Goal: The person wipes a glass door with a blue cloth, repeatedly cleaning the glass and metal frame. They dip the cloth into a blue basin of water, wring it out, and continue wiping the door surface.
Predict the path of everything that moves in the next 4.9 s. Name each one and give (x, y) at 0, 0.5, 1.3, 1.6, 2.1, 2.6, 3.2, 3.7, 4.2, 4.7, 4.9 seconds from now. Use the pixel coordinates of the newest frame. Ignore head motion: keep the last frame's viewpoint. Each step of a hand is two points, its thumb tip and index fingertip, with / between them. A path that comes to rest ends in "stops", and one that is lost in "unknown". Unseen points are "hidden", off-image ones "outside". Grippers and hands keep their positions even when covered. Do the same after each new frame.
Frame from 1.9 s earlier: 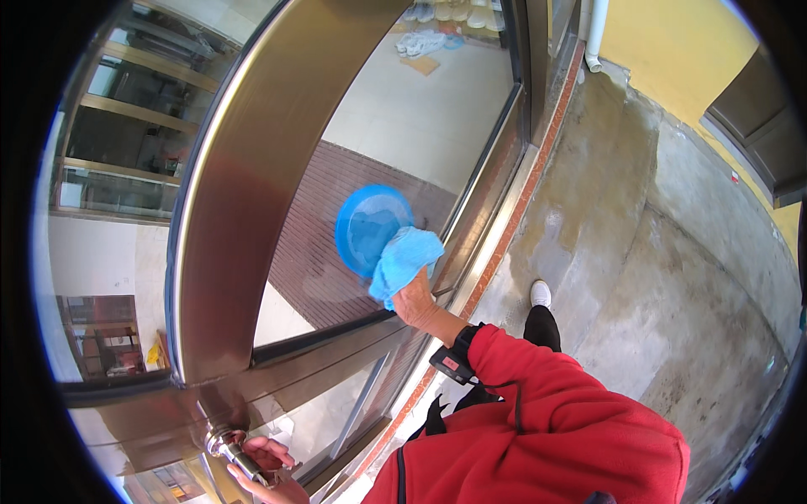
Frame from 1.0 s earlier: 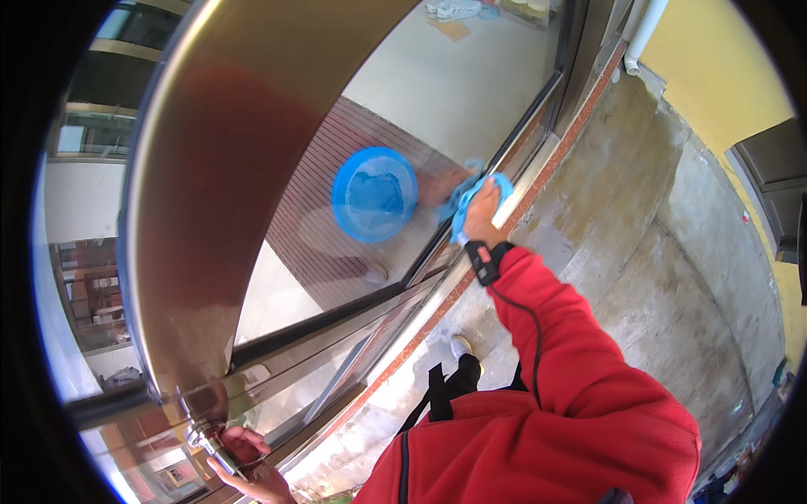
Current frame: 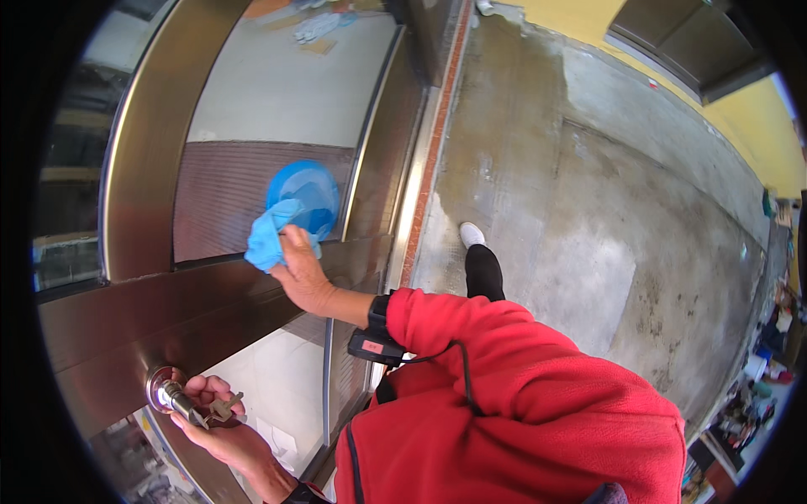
blue cloth: (275, 236) (285, 251) (321, 293) (334, 304) (346, 277) (162, 321) (117, 311) (224, 297) (220, 299) (336, 266) (333, 268)
metal-framed glass door with lever handle: (170, 460) (202, 458) (176, 455) (155, 451) (198, 465) (202, 458) stops
left hand: (169, 410)/(178, 369) (184, 405)/(213, 372) (171, 406)/(170, 377) (170, 404)/(170, 382) (186, 417)/(208, 402) (394, 464)/(368, 471) (541, 386)/(535, 389) (506, 396)/(504, 397) (533, 397)/(533, 396) (532, 400)/(530, 399) (520, 404)/(519, 402)
right hand: (270, 264)/(266, 246) (273, 263)/(269, 245) (309, 298)/(300, 294) (325, 309)/(320, 305) (339, 281)/(328, 266) (192, 339)/(171, 361) (133, 324)/(113, 335) (223, 308)/(206, 322) (233, 298)/(220, 319) (346, 265)/(341, 275) (341, 266)/(338, 278)

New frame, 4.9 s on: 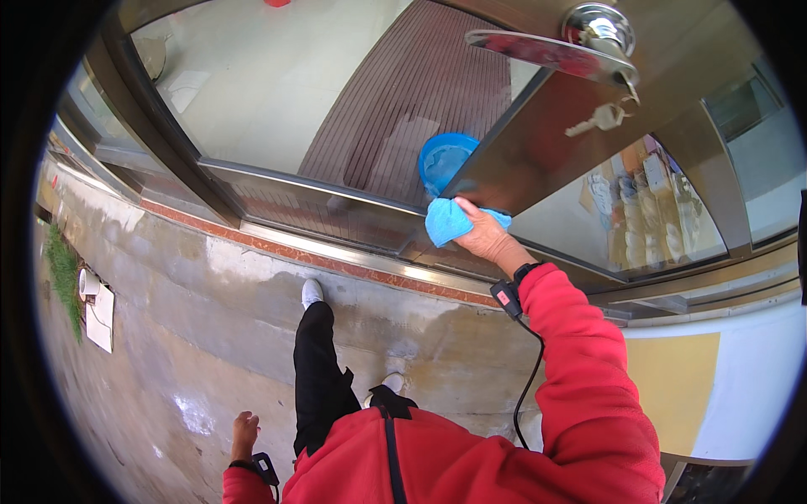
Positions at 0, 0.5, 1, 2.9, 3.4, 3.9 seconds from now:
blue cloth: (455, 220) (560, 152) (477, 201) hidden hidden (415, 77)
left hand: (253, 417)/(252, 414) (251, 407)/(250, 404) (394, 292)/(398, 271) unknown
right hand: (457, 229)/(443, 224) (557, 148)/(555, 130) (475, 216)/(465, 196) unknown

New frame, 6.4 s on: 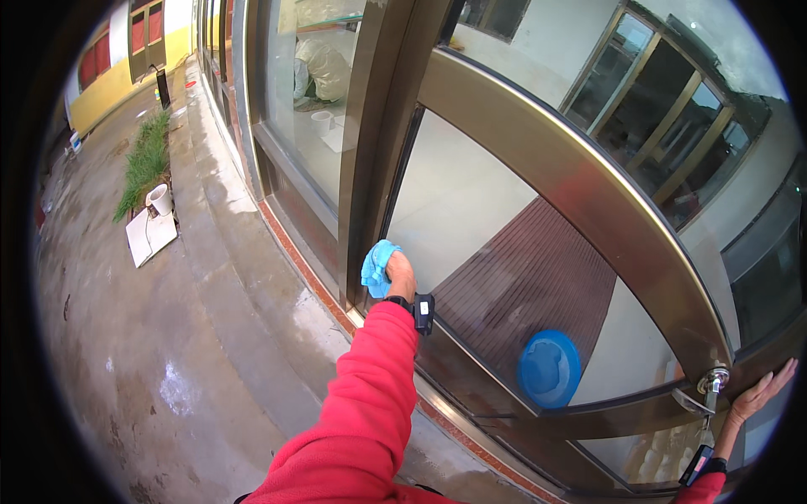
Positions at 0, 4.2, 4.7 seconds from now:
blue cloth: (378, 267) (389, 299) (387, 287)
left hand: (387, 247)/(392, 252) (394, 286)/(394, 292) (392, 290)/(382, 287)

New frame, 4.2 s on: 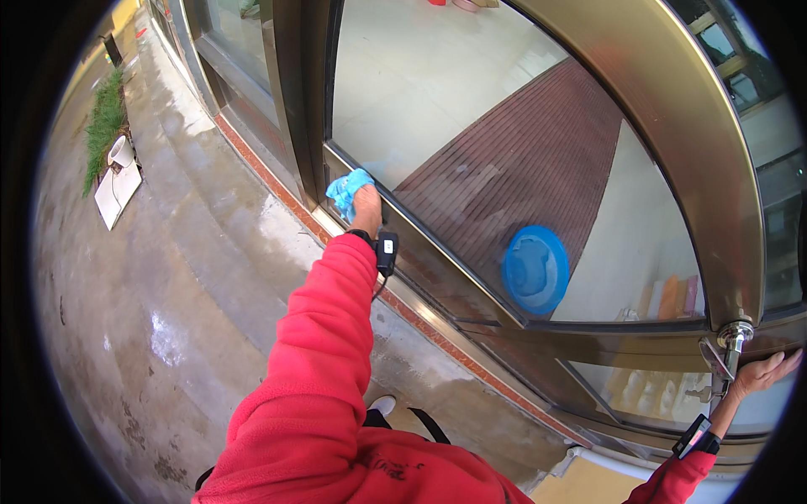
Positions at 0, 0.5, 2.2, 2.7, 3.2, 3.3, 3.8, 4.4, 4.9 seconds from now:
blue cloth: (349, 192) (344, 177) (384, 60) (383, 45) (403, 54) (405, 52) (413, 52) (407, 58) (398, 67)
metal-framed glass door with lever handle: (656, 82) (656, 82) (588, 82) (584, 77) (586, 52) (569, 53) (522, 83) (485, 64) outside
left hand: (354, 176)/(355, 182) (350, 180)/(339, 178) (415, 41)/(413, 53) (389, 41)/(385, 42) (447, 50)/(448, 59) (454, 54)/(455, 62) (460, 49)/(459, 64) (450, 45)/(452, 53) (431, 46)/(437, 56)

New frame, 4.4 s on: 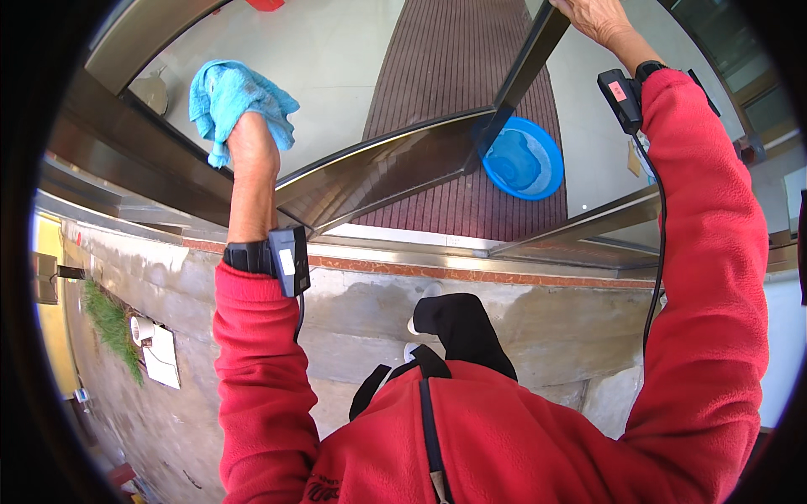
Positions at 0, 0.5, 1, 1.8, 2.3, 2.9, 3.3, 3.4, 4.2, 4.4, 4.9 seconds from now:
blue cloth: (238, 106) (234, 121) (444, 94) (527, 178) (525, 188) (502, 171) (511, 180) (509, 182) (510, 183) (507, 189) (516, 188)
metal-framed glass door with lever handle: (328, 31) (251, 1) (210, 77) stops
left hand: (239, 79)/(251, 79) (230, 93)/(248, 89) (412, 41)/(444, 43) (479, 141)/(479, 153) (481, 153)/(476, 159) (502, 162)/(502, 169) (507, 155)/(513, 161) (500, 156)/(507, 164) (505, 162)/(507, 169) (500, 162)/(501, 173) (512, 165)/(513, 170)
right hand: (555, 5)/(568, 4) outside (490, 103)/(463, 106) (551, 193)/(542, 194) (526, 210)/(532, 215) (500, 170)/(503, 169) (523, 177)/(518, 176) (526, 182)/(524, 182) (522, 174)/(525, 177) (516, 186)/(519, 188) (531, 182)/(529, 188)

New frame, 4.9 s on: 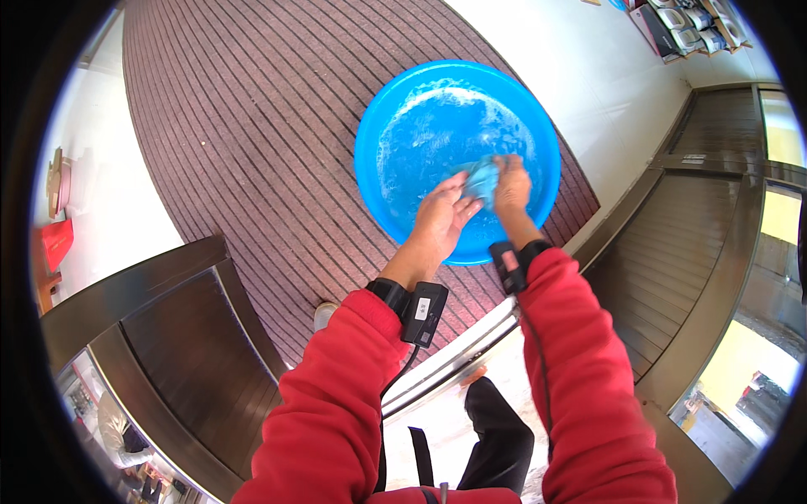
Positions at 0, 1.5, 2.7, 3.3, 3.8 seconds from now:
blue cloth: (480, 181) (487, 174) (469, 187) (516, 163) (600, 107)
left hand: (456, 180)/(460, 172) (445, 177)/(436, 169) (451, 167)/(467, 167) (488, 116)/(518, 127) (600, 56)/(596, 89)
right hand: (498, 158)/(499, 162) (500, 171)/(511, 161) (476, 160)/(469, 157) (523, 147)/(533, 135) (653, 80)/(619, 90)

